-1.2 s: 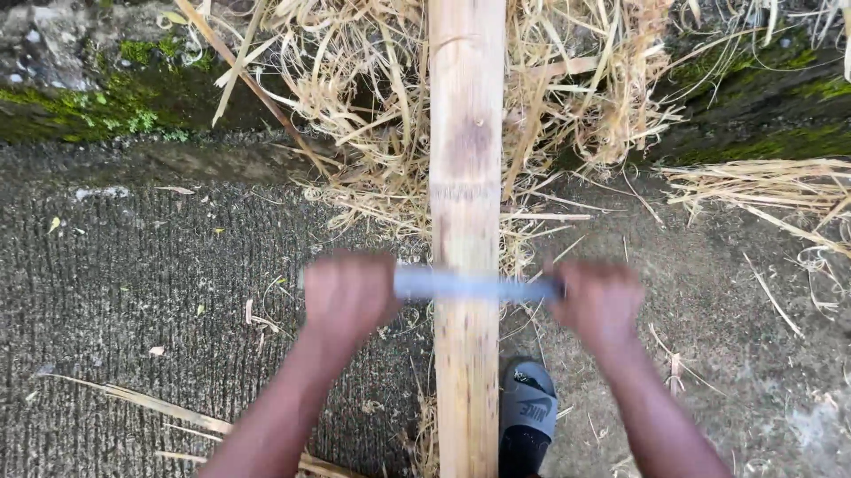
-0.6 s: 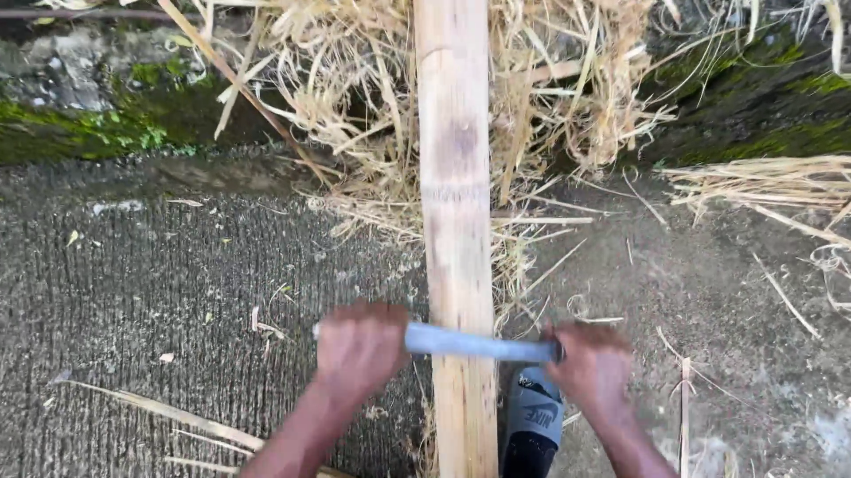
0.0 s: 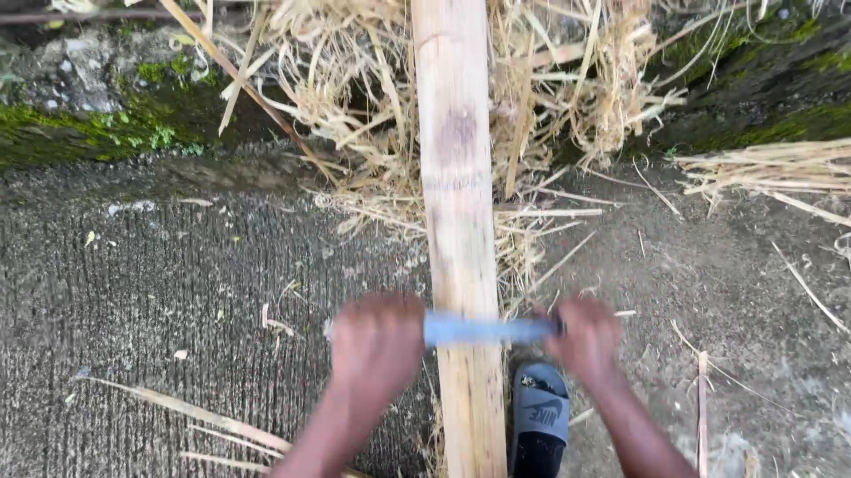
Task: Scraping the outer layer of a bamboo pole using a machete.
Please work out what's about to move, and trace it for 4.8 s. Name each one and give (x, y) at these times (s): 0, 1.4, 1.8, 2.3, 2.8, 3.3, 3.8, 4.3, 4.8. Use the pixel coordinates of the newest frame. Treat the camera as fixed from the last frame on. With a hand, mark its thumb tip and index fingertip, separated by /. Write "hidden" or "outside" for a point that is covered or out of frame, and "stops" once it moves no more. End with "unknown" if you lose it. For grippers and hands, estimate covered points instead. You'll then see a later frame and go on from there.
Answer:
steel machete with black handle: (472, 329) (462, 272) (456, 277) (452, 256) (455, 245) (456, 204) (454, 214) (466, 196) (475, 197)
left hand: (401, 304)/(397, 312) (414, 272)/(382, 268) (446, 297)/(376, 282) (437, 272)/(370, 255) (438, 251)/(368, 247) (436, 230)/(367, 212) (430, 232)/(361, 228) (453, 209)/(380, 204) (469, 217)/(396, 205)
right hand: (537, 299)/(559, 317) (525, 286)/(551, 263) (516, 292)/(548, 280) (515, 267)/(547, 260) (521, 251)/(553, 248) (519, 221)/(561, 218) (515, 223)/(551, 217) (528, 213)/(568, 214) (537, 227)/(552, 226)

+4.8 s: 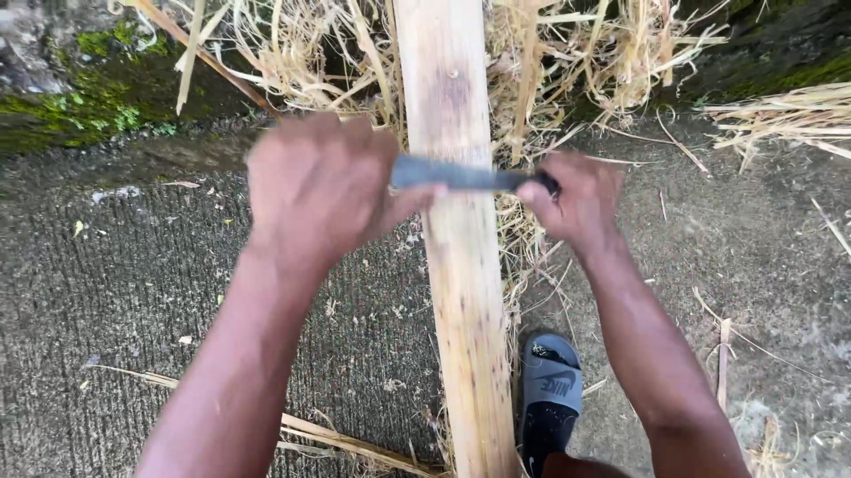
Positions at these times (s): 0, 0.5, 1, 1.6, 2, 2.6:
steel machete with black handle: (455, 177) (473, 183) (473, 271) (485, 357) (459, 145) (470, 333)
left hand: (442, 202)/(361, 194) (475, 208)/(394, 198) (453, 286)/(386, 284) (456, 376)/(398, 370) (423, 175)/(357, 167) (441, 361)/(410, 357)
right hand: (527, 204)/(548, 201) (548, 208)/(564, 206) (540, 278)/(571, 268) (543, 355)/(580, 329) (534, 164)/(591, 157) (486, 345)/(548, 296)

